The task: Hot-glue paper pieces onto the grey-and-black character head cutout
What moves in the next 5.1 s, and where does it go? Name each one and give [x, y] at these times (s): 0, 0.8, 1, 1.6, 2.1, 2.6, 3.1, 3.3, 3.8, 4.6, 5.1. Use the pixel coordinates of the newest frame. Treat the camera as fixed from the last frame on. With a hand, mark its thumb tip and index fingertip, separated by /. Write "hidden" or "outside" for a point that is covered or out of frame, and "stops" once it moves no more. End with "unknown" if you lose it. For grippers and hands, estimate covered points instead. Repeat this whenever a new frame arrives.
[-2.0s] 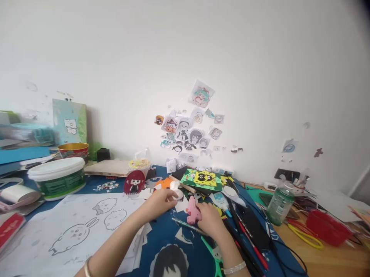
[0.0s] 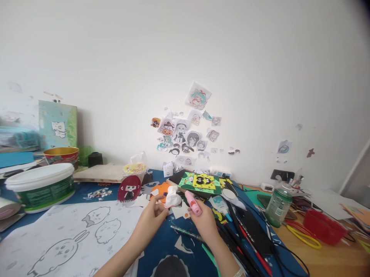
pink hot glue gun: [193, 204] [194, 204] [195, 203] [195, 204] [197, 202] [186, 207] [194, 203] [193, 203] [195, 202] [199, 199] [201, 200]
left hand: [169, 207]/[166, 198] [170, 213]/[169, 205] [170, 213]/[170, 205] [171, 214]/[171, 206] [167, 214]/[172, 208] [181, 220]/[179, 227] [160, 224]/[167, 218] [158, 238]/[166, 227] [165, 212]/[160, 216] [174, 191]/[177, 187] [165, 200]/[161, 203]
right hand: [194, 211]/[189, 207] [194, 210]/[191, 208] [194, 211]/[191, 206] [193, 210]/[191, 207] [193, 210]/[191, 209] [180, 218]/[182, 218] [189, 211]/[190, 212] [189, 213]/[190, 213] [191, 211]/[192, 212] [197, 208]/[196, 208] [197, 207]/[197, 209]

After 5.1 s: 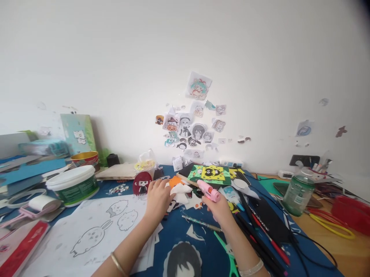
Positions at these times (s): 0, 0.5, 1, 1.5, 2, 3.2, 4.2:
left hand: [174, 192]/[171, 195] [179, 194]/[180, 188] [168, 180]/[175, 191] [182, 187]/[191, 193] [178, 186]/[178, 187] [187, 204]/[187, 205] [182, 265]/[189, 238]
right hand: [204, 198]/[205, 200] [203, 199]/[204, 200] [202, 200]/[204, 203] [191, 201]/[194, 191] [198, 199]/[198, 194] [198, 202]/[195, 202] [205, 190]/[204, 196]

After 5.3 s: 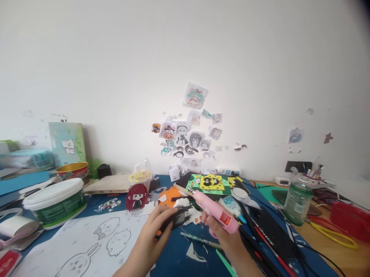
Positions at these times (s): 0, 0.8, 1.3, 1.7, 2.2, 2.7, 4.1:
pink hot glue gun: [216, 212] [213, 221] [213, 219] [213, 219] [213, 220] [216, 210] [210, 205]
grey-and-black character head cutout: [175, 217] [172, 215] [173, 215] [173, 215] [171, 215] [163, 209] [178, 226]
left hand: [170, 223]/[178, 213] [166, 227]/[168, 217] [168, 224]/[167, 217] [169, 225]/[167, 217] [166, 224]/[166, 216] [155, 220]/[166, 212] [174, 221]/[176, 210]
right hand: [206, 214]/[203, 219] [217, 231]/[212, 237] [215, 229]/[217, 233] [215, 229]/[217, 233] [214, 229]/[219, 232] [214, 214]/[214, 222] [206, 207]/[198, 206]

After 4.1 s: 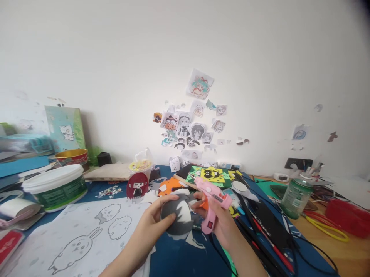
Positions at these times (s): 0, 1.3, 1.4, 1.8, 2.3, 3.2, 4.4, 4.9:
pink hot glue gun: [212, 196] [204, 199] [203, 198] [203, 210] [201, 212] [202, 208] [202, 208] [205, 207]
grey-and-black character head cutout: [180, 215] [180, 209] [180, 209] [172, 202] stops
left hand: [175, 210]/[177, 199] [181, 209]/[178, 213] [178, 207]/[177, 211] [171, 199]/[174, 200] stops
right hand: [209, 198]/[200, 197] [198, 201]/[194, 195] [200, 200]/[195, 196] [202, 211]/[201, 221] [197, 215]/[205, 220] [199, 204]/[203, 216] [199, 206]/[200, 219] [202, 204]/[206, 216]

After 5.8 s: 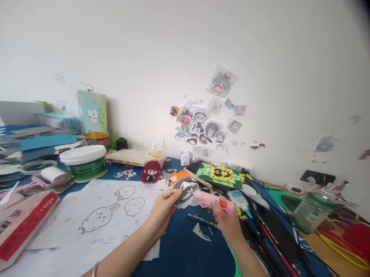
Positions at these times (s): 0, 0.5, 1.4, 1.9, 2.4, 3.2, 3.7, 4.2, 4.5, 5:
pink hot glue gun: [215, 202] [219, 200] [217, 201] [216, 201] [221, 199] [216, 197] [218, 196] [220, 195] stops
grey-and-black character head cutout: [184, 191] [185, 191] [185, 192] [184, 193] [185, 192] [189, 199] [190, 198] [193, 196] [196, 196] [199, 197]
left hand: [183, 189]/[185, 194] [183, 188]/[185, 193] [183, 188]/[184, 194] [184, 189]/[185, 194] [186, 189]/[186, 195] [192, 211]/[190, 190] [193, 205]/[184, 184] [192, 200]/[183, 182] [189, 197]/[185, 179] [192, 200]/[190, 198]
right hand: [212, 199]/[214, 209] [218, 196]/[214, 208] [218, 197]/[215, 210] [215, 197]/[216, 209] [220, 194]/[218, 209] [200, 201]/[204, 192] [201, 201]/[206, 194] [203, 199]/[209, 192] [209, 198]/[208, 189] [214, 193]/[212, 189]

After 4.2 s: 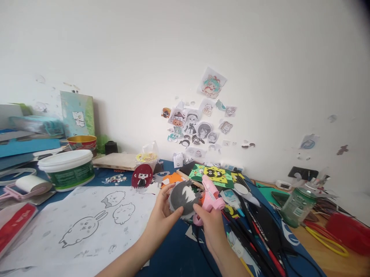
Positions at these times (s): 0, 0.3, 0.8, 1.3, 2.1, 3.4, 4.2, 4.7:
pink hot glue gun: [212, 196] [213, 195] [213, 195] [215, 194] [208, 194] [207, 215] stops
grey-and-black character head cutout: [184, 199] [187, 198] [191, 200] [184, 207] [178, 244] stops
left hand: [183, 204]/[174, 185] [179, 200]/[176, 182] [183, 203]/[181, 201] [176, 204]/[178, 188] [172, 194]/[175, 192] [170, 231]/[160, 196] outside/[174, 253] outside/[175, 255]
right hand: [195, 202]/[201, 194] [200, 200]/[200, 190] [205, 195]/[204, 191] [206, 193]/[207, 194] [207, 201]/[208, 195] outside/[173, 269] [196, 275]/[186, 272] [194, 272]/[186, 271]

